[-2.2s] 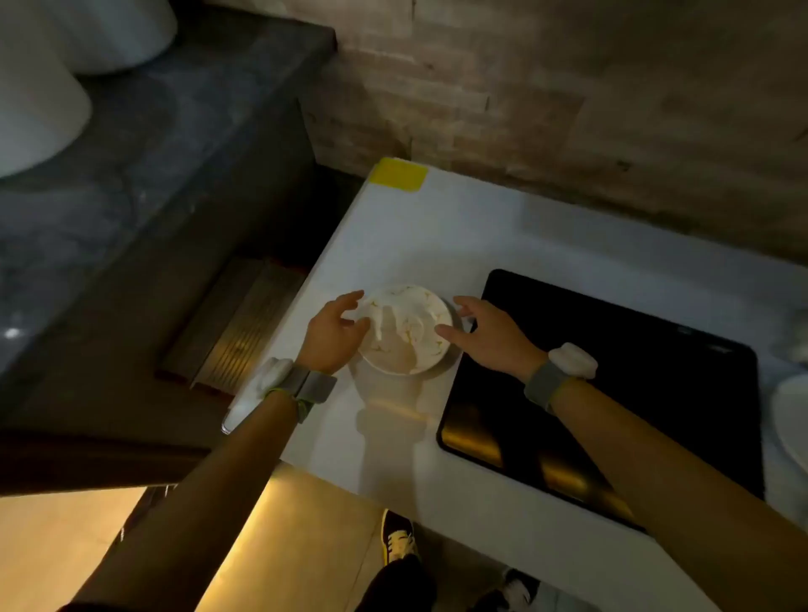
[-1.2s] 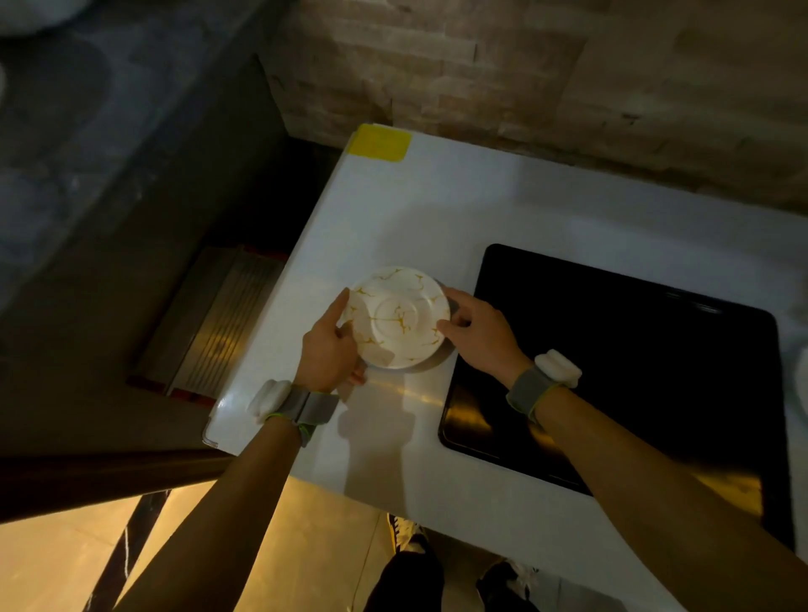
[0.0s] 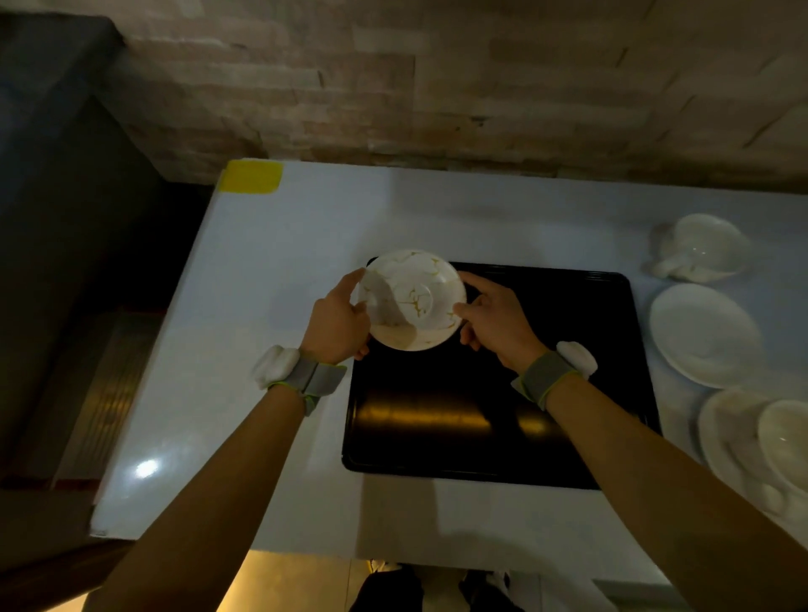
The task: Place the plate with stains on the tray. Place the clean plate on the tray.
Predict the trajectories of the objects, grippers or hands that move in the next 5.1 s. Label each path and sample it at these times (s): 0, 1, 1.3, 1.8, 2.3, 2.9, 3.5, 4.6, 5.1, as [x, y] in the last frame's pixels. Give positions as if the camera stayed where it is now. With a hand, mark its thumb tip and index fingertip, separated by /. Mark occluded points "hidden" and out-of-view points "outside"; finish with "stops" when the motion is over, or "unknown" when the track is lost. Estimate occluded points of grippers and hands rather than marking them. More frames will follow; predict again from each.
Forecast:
plain white saucer: [704, 334] [704, 334] [704, 334] [704, 334] [704, 334] [704, 334] [704, 334] [719, 338] [683, 317]
left hand: [361, 302]/[364, 269] [364, 312]/[368, 285] [367, 305]/[356, 275] [410, 297]/[389, 324] [516, 293]/[483, 325] [690, 311]/[682, 307] [682, 316]/[669, 284] [675, 324]/[661, 314] [634, 304]/[632, 285]
right hand: [456, 306]/[457, 271] [456, 311]/[461, 284] [458, 311]/[463, 289] [490, 302]/[487, 310] [596, 299]/[589, 308] [766, 324]/[761, 335] outside/[806, 344] [781, 350]/[788, 369] [745, 320]/[741, 327]

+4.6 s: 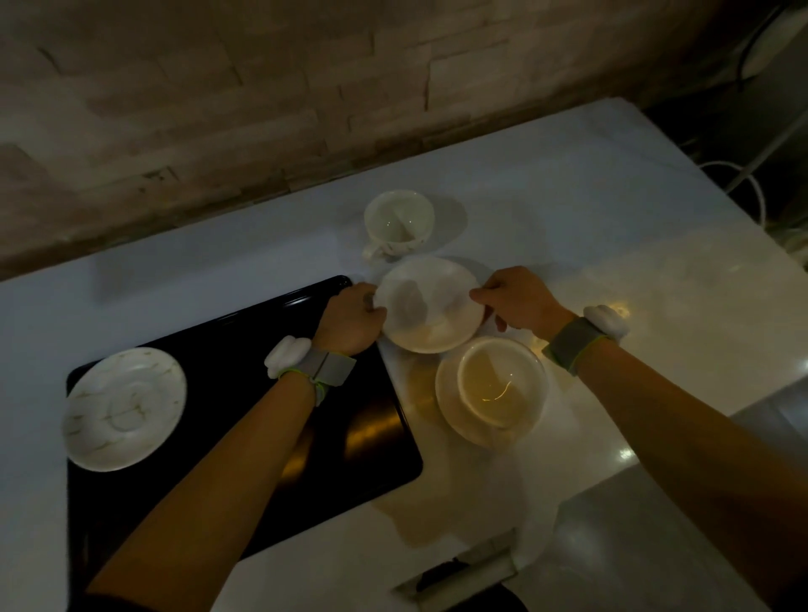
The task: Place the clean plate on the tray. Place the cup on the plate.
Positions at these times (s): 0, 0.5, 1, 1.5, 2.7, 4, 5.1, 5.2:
plain white saucer: [429, 303] [372, 305] [240, 345] [129, 389] [125, 406] stops
left hand: [384, 309]/[383, 299] [318, 315]/[318, 294] [178, 364]/[175, 338] [56, 419]/[55, 381] [59, 434]/[58, 401] [259, 301]/[257, 279] [377, 250]/[374, 248] [377, 251]/[375, 249]
right hand: [475, 293]/[483, 308] [422, 286]/[426, 291] [288, 318]/[294, 313] [178, 356]/[189, 343] [163, 375]/[177, 354] [306, 245]/[322, 227] [388, 243]/[424, 194] [391, 248]/[424, 196]

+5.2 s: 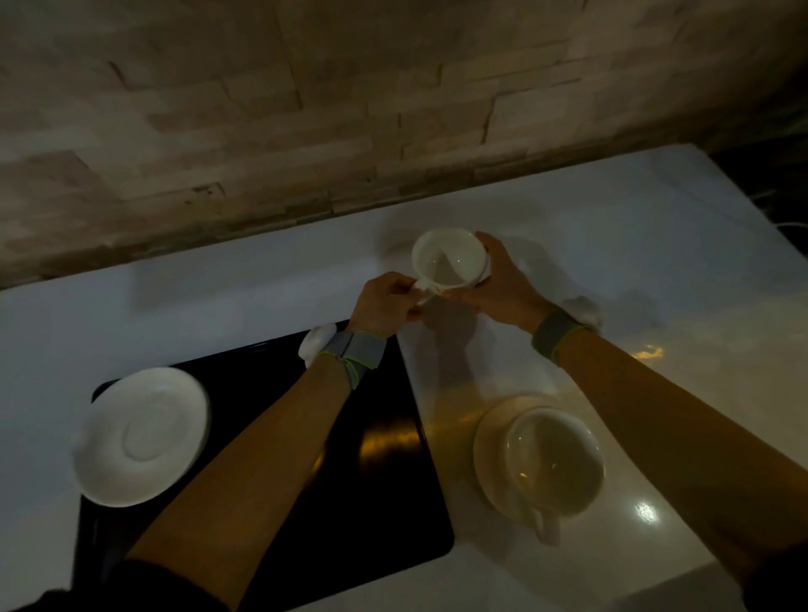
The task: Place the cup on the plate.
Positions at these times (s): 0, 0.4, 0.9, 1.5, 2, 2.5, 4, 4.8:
white cup: [449, 260] [441, 260] [341, 279] [173, 361] [114, 408] [114, 417] [115, 425] [111, 428]
left hand: [422, 292]/[421, 291] [418, 299]/[413, 299] [320, 337]/[319, 330] [151, 439]/[156, 429] [97, 488]/[98, 478] [95, 496]/[100, 484] [96, 504]/[107, 488] [51, 501]/[72, 533]
right hand: [438, 292]/[476, 237] [443, 299]/[467, 236] [353, 324]/[358, 243] [184, 409]/[173, 312] [124, 457]/[112, 356] [120, 466]/[120, 365] [125, 475]/[139, 361] [152, 421]/[181, 428]

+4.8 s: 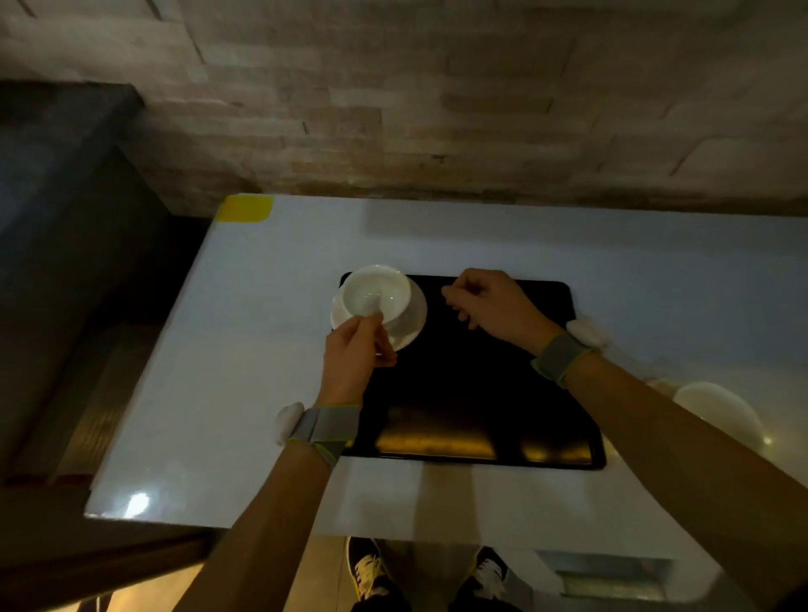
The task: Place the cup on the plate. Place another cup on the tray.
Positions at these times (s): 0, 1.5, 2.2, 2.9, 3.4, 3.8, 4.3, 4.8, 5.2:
white cup: [720, 415] [720, 427] [717, 407] [602, 338] [499, 302] [468, 292] [459, 297] stops
left hand: [377, 316]/[387, 339] [719, 465]/[669, 412] [704, 433]/[670, 389] [593, 367]/[565, 335] [492, 328]/[467, 307] [460, 315]/[438, 299] [450, 318]/[435, 303] stops
right hand: [444, 288]/[450, 302] [756, 442]/[772, 423] [749, 434]/[746, 405] [632, 355]/[630, 328] [525, 313]/[525, 290] [493, 303]/[494, 283] [484, 306]/[483, 288] stops

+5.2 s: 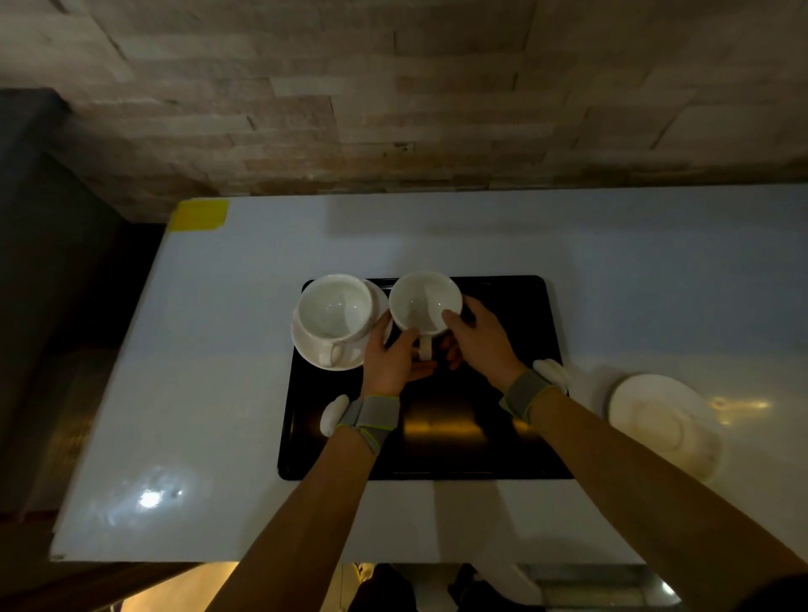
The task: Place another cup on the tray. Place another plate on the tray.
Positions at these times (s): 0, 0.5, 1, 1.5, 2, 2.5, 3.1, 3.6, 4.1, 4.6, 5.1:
plain white saucer: [664, 427] [664, 427] [664, 427] [664, 427] [668, 431] [666, 431] [596, 370] [519, 335] [506, 324] stops
left hand: [415, 328]/[396, 311] [413, 334]/[394, 326] [495, 360]/[505, 379] [627, 396]/[609, 391] [624, 413]/[628, 386] [622, 414]/[634, 388] [551, 361]/[548, 331] [483, 342]/[472, 338] [470, 335]/[469, 337] stops
right hand: [444, 311]/[451, 293] [459, 310]/[461, 303] [574, 335]/[564, 348] [718, 401]/[709, 410] [727, 443]/[729, 434] [720, 451]/[719, 438] [646, 378]/[645, 366] [563, 328]/[560, 313] [550, 312]/[545, 302] [543, 310]/[543, 298] [542, 311]/[543, 298]

